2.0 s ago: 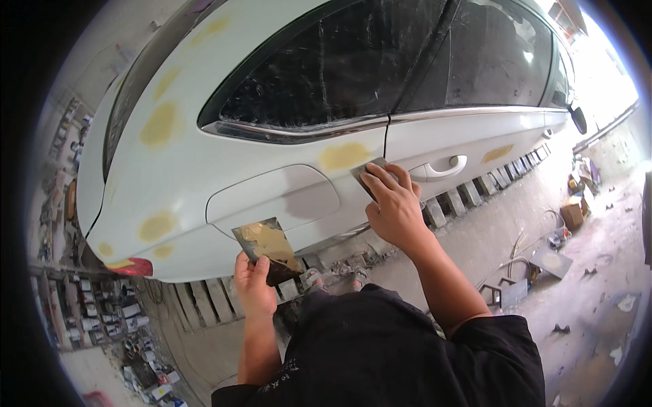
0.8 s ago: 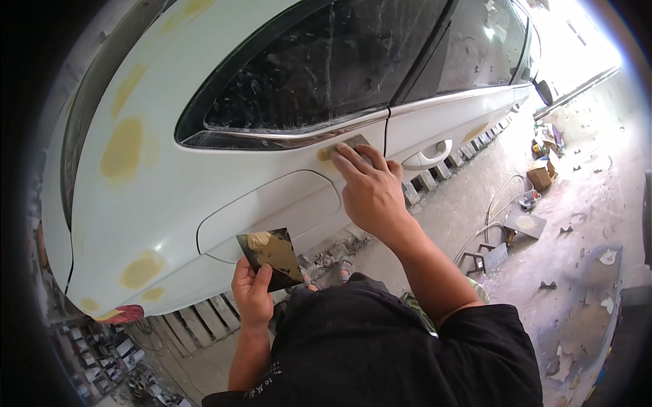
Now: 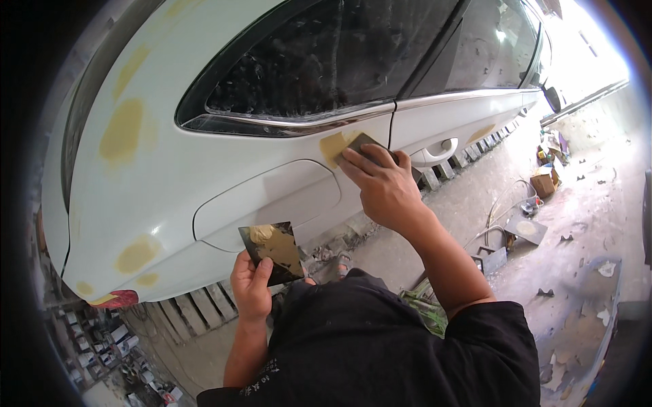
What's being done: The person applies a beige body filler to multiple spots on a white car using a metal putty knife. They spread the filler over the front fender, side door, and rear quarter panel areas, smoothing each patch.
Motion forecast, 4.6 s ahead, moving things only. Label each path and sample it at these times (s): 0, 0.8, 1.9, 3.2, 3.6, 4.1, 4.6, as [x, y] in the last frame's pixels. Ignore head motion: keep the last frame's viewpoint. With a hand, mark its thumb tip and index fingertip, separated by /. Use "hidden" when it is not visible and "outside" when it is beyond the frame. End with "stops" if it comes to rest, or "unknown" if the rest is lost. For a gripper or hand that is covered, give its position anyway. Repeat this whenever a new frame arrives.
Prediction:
metal palette with beige filler: [272, 252] [271, 253] [277, 250] [281, 236] [281, 230] [272, 238] [274, 236]
metal putty knife: [367, 154] [370, 144] [372, 142] [376, 172] [338, 229] [367, 141] [373, 153]
left hand: [265, 261]/[263, 246] [263, 260]/[262, 246] [270, 256]/[268, 240] [273, 246]/[269, 223] [274, 242]/[262, 216] [267, 249]/[257, 227] [269, 249]/[262, 228]
right hand: [372, 187]/[346, 162] [371, 177]/[354, 146] [374, 171]/[363, 142] [379, 202]/[366, 173] [351, 258]/[331, 239] [365, 172]/[352, 143] [375, 189]/[357, 158]

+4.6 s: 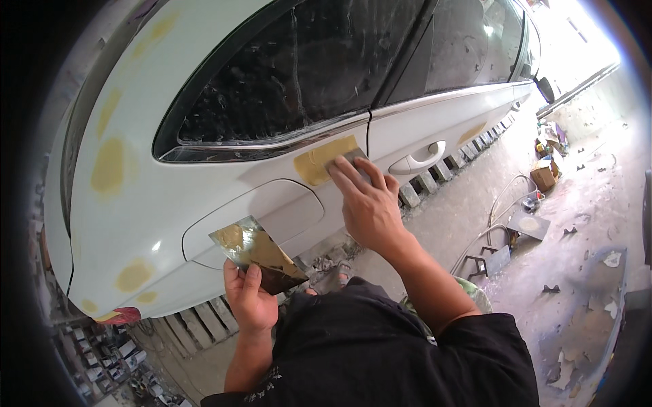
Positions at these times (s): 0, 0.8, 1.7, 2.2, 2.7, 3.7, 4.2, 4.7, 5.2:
metal putty knife: [351, 166] [326, 161] [337, 194] [328, 172] [356, 160] [355, 173] [357, 168] [356, 163] [348, 164]
right hand: [356, 201]/[335, 172] [329, 196]/[307, 168] [347, 227]/[325, 202] [331, 210]/[308, 183] [358, 194]/[338, 164] [357, 207]/[339, 178] [361, 200]/[345, 172] [358, 196]/[343, 167] [344, 199]/[333, 168]

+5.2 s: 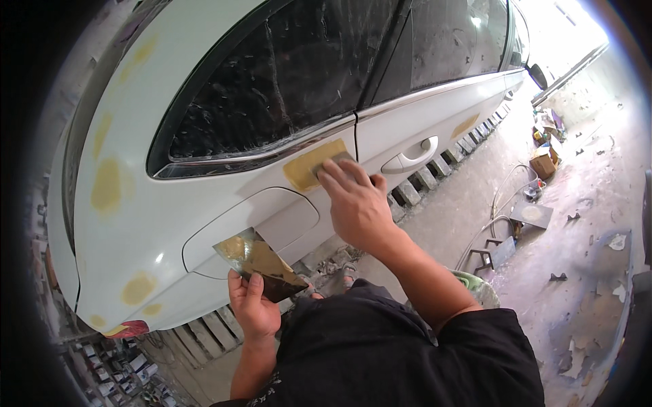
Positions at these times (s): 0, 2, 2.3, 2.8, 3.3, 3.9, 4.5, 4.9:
metal palette with beige filler: [259, 265] [250, 262] [272, 298] [258, 301] [253, 290] [252, 282] [213, 342] [179, 354]
metal putty knife: [338, 168] [341, 238] [357, 209] [340, 183] [343, 185] [330, 255] [302, 285] [248, 306]
left hand: [255, 276]/[247, 256] [246, 278]/[237, 255] [267, 309]/[259, 287] [254, 311]/[244, 290] [248, 301]/[239, 279] [251, 297]/[233, 275] [221, 359]/[206, 343] [184, 364]/[170, 351]
right hand: [337, 202]/[324, 173] [344, 266]/[335, 241] [354, 228]/[356, 199] [327, 208]/[328, 181] [330, 208]/[332, 182] [341, 287]/[325, 268] [323, 304]/[300, 290] [261, 322]/[240, 305]

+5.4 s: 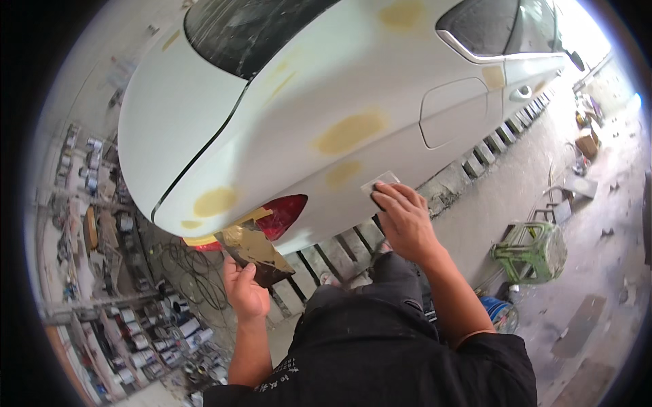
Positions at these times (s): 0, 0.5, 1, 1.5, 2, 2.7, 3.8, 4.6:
metal palette with beige filler: [254, 252] [257, 269] [253, 274] [255, 272] [251, 270] [252, 271] [256, 268] [257, 264]
metal putty knife: [384, 189] [363, 181] [356, 186] [356, 182] [354, 193] [357, 182] [368, 175] [367, 182]
left hand: [250, 268]/[245, 245] [251, 281]/[248, 261] [245, 287]/[241, 265] [246, 283]/[244, 263] [243, 283]/[241, 262] [244, 282]/[243, 262] [249, 279]/[248, 259] [248, 275]/[248, 254]
right hand: [385, 215]/[375, 193] [352, 206]/[339, 185] [345, 210]/[331, 190] [341, 205]/[330, 185] [343, 218]/[332, 200] [344, 207]/[334, 186] [353, 196]/[346, 177] [356, 204]/[349, 184]

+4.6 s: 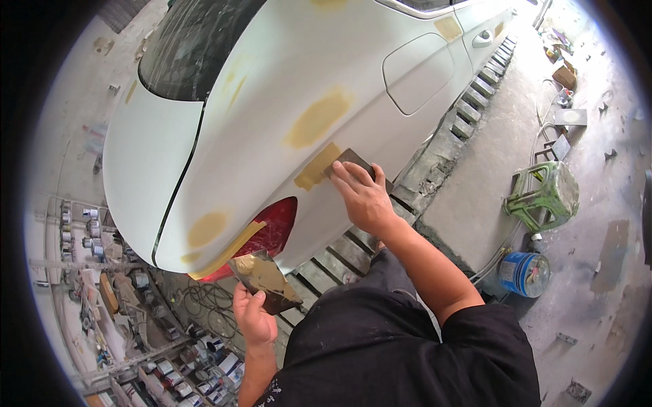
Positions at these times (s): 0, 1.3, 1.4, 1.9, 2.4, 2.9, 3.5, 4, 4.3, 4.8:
metal putty knife: [354, 169] [348, 170] [347, 170] [334, 175] [335, 177] [344, 190] [344, 170] [340, 171] [340, 190] [335, 187]
right hand: [349, 194]/[336, 176] [347, 198]/[333, 178] [340, 198]/[327, 179] [326, 202]/[311, 182] [326, 206]/[311, 186] [332, 215]/[319, 195] [342, 196]/[329, 176] [333, 199]/[318, 178] [330, 215]/[318, 195] [325, 214]/[312, 195]

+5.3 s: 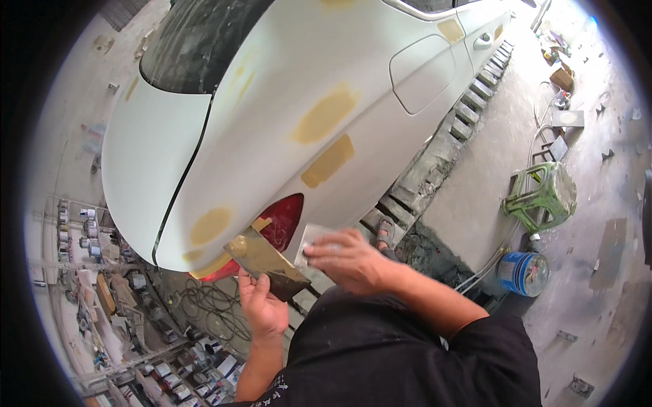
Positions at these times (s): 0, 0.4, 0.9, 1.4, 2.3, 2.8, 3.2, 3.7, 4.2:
metal palette with beige filler: [266, 264] [261, 271] [263, 270] [264, 270] [266, 269] [266, 270] [268, 271] [272, 268] [281, 257]
metal putty knife: [317, 246] [335, 178] [336, 180] [335, 181] [353, 177] [358, 178] [360, 165] [353, 159] [328, 269]
left hand: [265, 276]/[252, 253] [261, 284]/[251, 264] [261, 283]/[250, 259] [263, 284]/[253, 260] [264, 282]/[255, 262] [265, 285]/[254, 260] [267, 286]/[256, 262] [269, 281]/[258, 260] [275, 272]/[266, 248]
right hand: [330, 271]/[308, 260] [328, 206]/[308, 189] [326, 211]/[309, 192] [321, 211]/[305, 193] [344, 204]/[330, 187] [354, 201]/[339, 183] [358, 189]/[344, 170] [354, 182]/[345, 160] [341, 289]/[323, 272]

